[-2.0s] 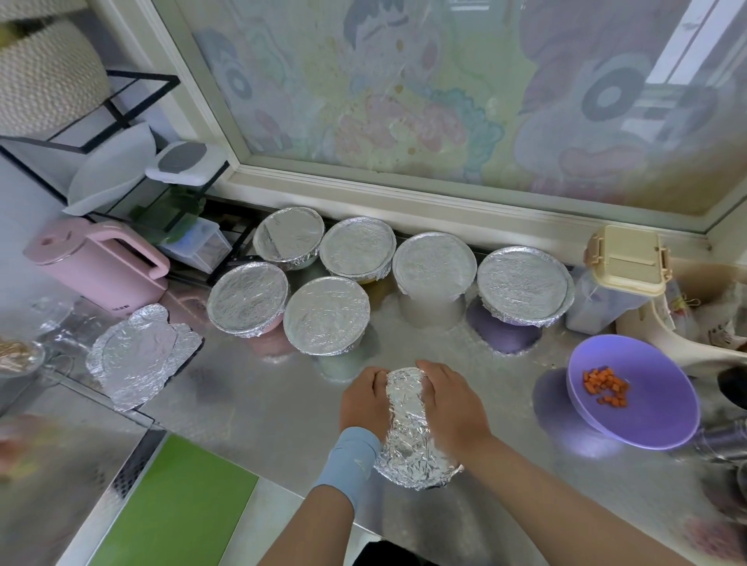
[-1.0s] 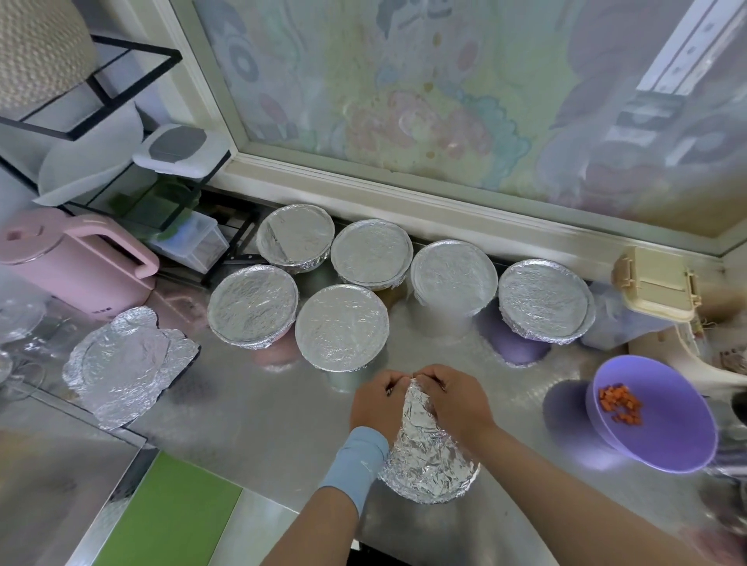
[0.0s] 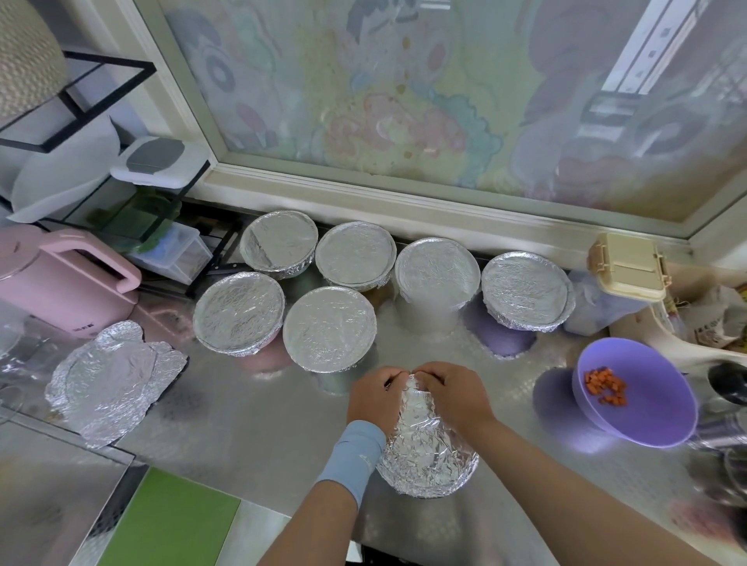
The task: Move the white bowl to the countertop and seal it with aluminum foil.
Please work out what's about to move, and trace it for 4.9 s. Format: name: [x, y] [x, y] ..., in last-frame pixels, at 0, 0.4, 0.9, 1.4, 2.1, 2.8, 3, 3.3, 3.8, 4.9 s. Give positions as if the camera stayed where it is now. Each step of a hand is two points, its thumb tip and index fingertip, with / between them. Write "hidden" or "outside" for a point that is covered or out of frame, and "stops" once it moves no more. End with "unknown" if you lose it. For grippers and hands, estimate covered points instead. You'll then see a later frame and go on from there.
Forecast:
foil-covered white bowl: [425, 438] [426, 438] [428, 439] [430, 442] [434, 445] [438, 447] [438, 447] [439, 448] [440, 453] [443, 460]
left hand: [404, 374]/[411, 378] [402, 375]/[410, 382] [401, 379]/[415, 375] [405, 375]/[416, 373] [402, 379]/[412, 381] [418, 378]/[432, 381] [413, 380]/[423, 388] [417, 383]/[434, 381] [411, 385]/[423, 386] [431, 385]/[440, 389]
right hand: [419, 373]/[411, 378] [415, 373]/[410, 379] [421, 377]/[418, 380] [428, 374]/[426, 380] [430, 381]/[430, 385] [433, 384]/[429, 384] [442, 387]/[439, 381] [440, 386]/[436, 388] [448, 388]/[440, 396] [454, 392]/[443, 396]

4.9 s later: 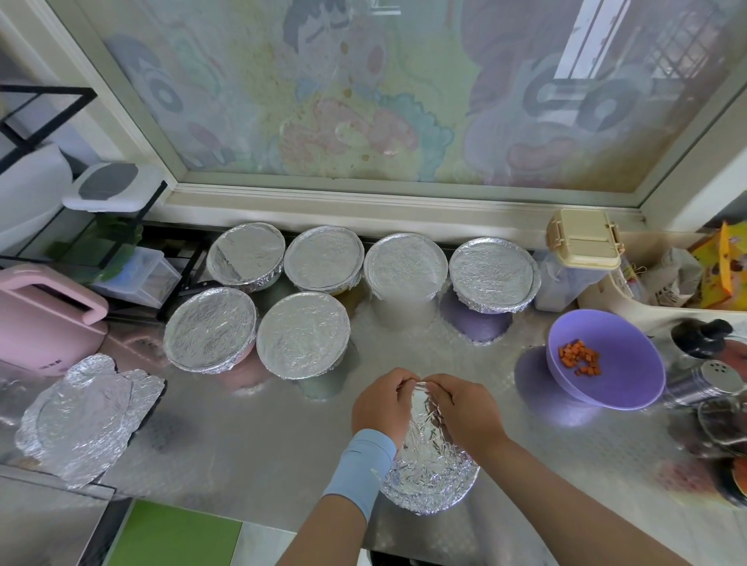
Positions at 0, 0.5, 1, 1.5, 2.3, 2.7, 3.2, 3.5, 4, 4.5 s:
left hand: [407, 377]/[417, 381] [414, 378]/[419, 384] [392, 389]/[412, 384] [422, 401]/[426, 369] [423, 406]/[419, 382] [418, 380]/[421, 384] [410, 383]/[420, 382] [405, 381]/[417, 379] [420, 383]/[427, 380] [414, 382]/[425, 381]
right hand: [430, 381]/[420, 387] [427, 383]/[422, 389] [425, 388]/[419, 390] [436, 410]/[435, 387] [440, 399]/[432, 381] [431, 382]/[426, 380] [423, 382]/[419, 382] [439, 384]/[433, 383] [432, 385]/[424, 383] [438, 383]/[431, 385]

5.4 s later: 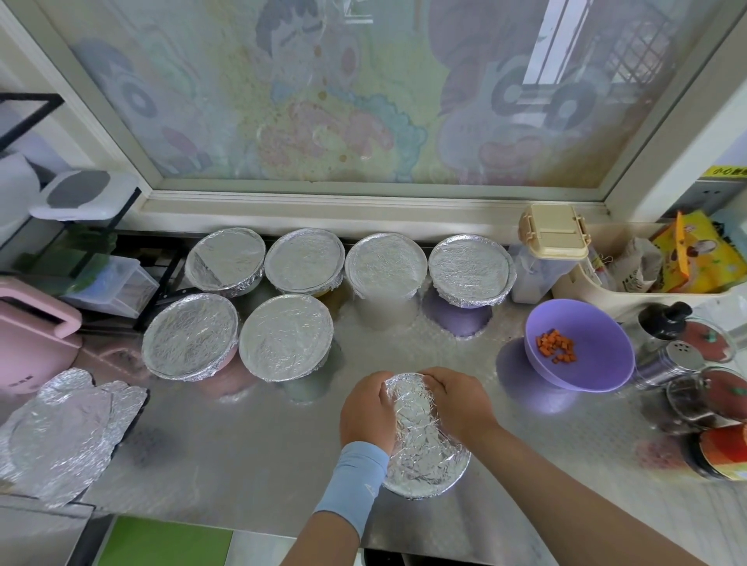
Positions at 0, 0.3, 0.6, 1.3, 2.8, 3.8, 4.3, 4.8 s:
left hand: [375, 384]/[386, 368] [410, 404]/[406, 375] [405, 398]/[404, 366] [411, 439]/[396, 387] [414, 412]/[413, 376] [422, 417]/[412, 375] [414, 412]/[401, 381] [405, 408]/[391, 367]
right hand: [427, 377]/[417, 376] [423, 391]/[417, 372] [416, 398]/[417, 370] [420, 402]/[422, 358] [427, 409]/[432, 365] [425, 406]/[421, 368] [440, 405]/[436, 366] [460, 403]/[455, 381]

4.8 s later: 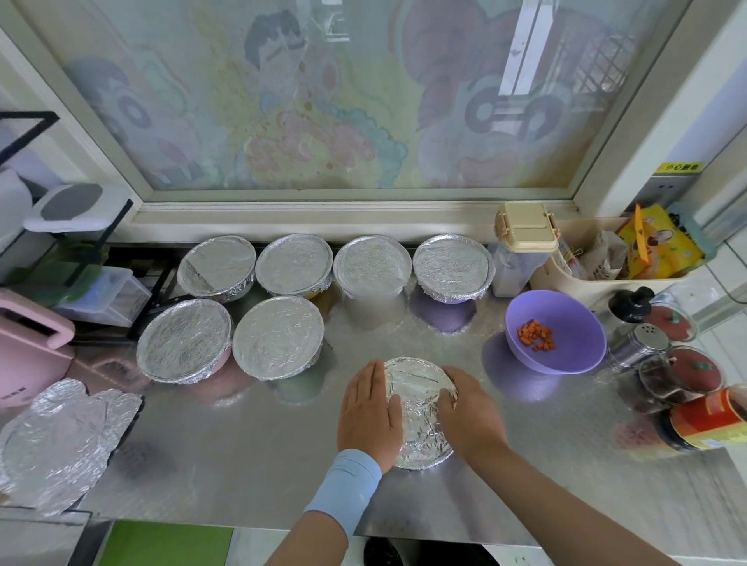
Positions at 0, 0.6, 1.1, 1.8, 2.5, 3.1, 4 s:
foil-covered white bowl: [417, 413] [409, 414] [399, 416] [398, 398] [397, 385] [400, 382] [403, 379]
left hand: [394, 396]/[380, 360] [380, 362]/[395, 354] [349, 389]/[368, 385] [353, 378]/[366, 376] [339, 371]/[363, 374] [349, 390]/[347, 376] [354, 362]/[368, 357]
right hand: [447, 390]/[441, 370] [444, 383]/[429, 373] [436, 386]/[433, 363] [432, 372]/[425, 348] [439, 377]/[440, 360] [431, 364]/[440, 332] [448, 369]/[449, 374]

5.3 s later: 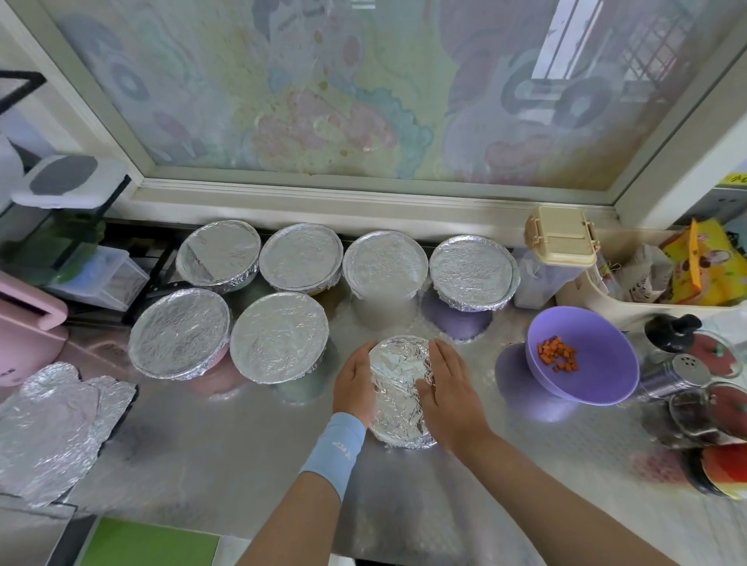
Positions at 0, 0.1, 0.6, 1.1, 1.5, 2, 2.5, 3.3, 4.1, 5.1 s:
left hand: [362, 355]/[383, 345] [361, 356]/[383, 344] [355, 383]/[368, 367] [347, 376]/[341, 352] [360, 373]/[357, 353] [385, 367]/[374, 341] [399, 368]/[393, 342] [378, 366]/[370, 349] [411, 447]/[397, 342] [424, 410]/[392, 342]
right hand: [422, 376]/[435, 339] [422, 376]/[435, 338] [418, 384]/[440, 345] [434, 392]/[463, 360] [439, 370]/[455, 340] [437, 379]/[459, 347] [455, 384]/[448, 362] [443, 392]/[468, 370] [424, 454]/[439, 342] [418, 399]/[446, 338]

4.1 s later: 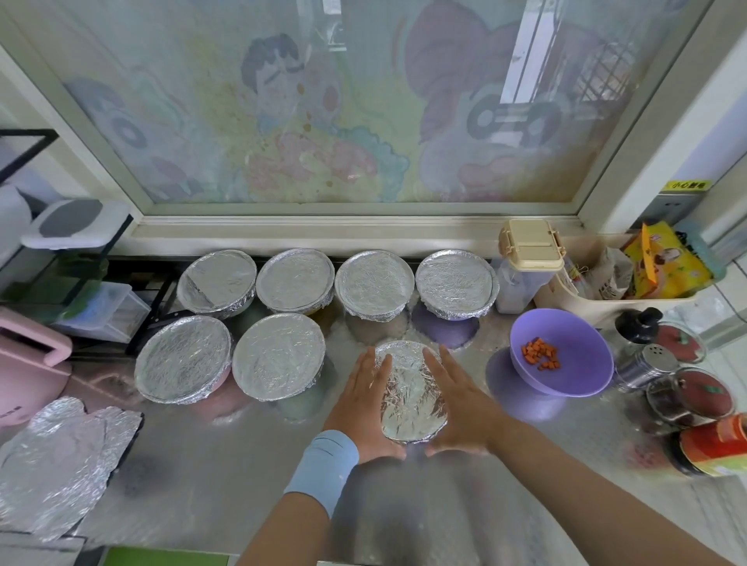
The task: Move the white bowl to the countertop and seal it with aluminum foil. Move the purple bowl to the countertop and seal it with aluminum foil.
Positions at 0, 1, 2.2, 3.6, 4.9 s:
foil-covered white bowl: [409, 391] [408, 390] [394, 390] [373, 359] [373, 359]
left hand: [409, 450]/[388, 350] [418, 413]/[385, 351] [358, 391]/[352, 397] [407, 320]/[408, 309] [436, 368]/[428, 379]
right hand: [421, 454]/[427, 348] [412, 402]/[434, 344] [434, 372]/[418, 354] [482, 338]/[472, 326] [470, 367]/[443, 355]

